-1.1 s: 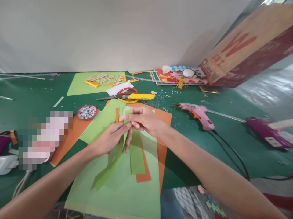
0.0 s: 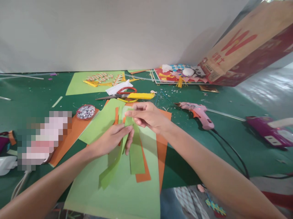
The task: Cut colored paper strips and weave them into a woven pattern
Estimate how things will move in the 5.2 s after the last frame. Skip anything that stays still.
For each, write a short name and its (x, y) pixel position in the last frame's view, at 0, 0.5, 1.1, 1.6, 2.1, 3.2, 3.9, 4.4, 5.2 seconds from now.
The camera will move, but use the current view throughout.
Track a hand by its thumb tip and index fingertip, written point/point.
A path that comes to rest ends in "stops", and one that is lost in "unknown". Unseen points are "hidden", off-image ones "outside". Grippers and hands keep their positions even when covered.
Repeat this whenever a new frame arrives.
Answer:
folded light green paper strip: (120, 149) (121, 145) (121, 141) (122, 141) (121, 141) (127, 125) stops
left hand: (133, 126)/(131, 139) (133, 126)/(131, 140) (132, 126)/(128, 144) (132, 124)/(127, 144) (132, 125)/(125, 139) (133, 127)/(126, 141) (131, 127)/(126, 144) (132, 126)/(127, 147) (131, 125)/(128, 145)
right hand: (122, 115)/(136, 118) (123, 116)/(136, 116) (120, 120)/(135, 121) (119, 119)/(135, 120) (124, 113)/(140, 117) (127, 110)/(142, 113) (122, 124)/(132, 123) stops

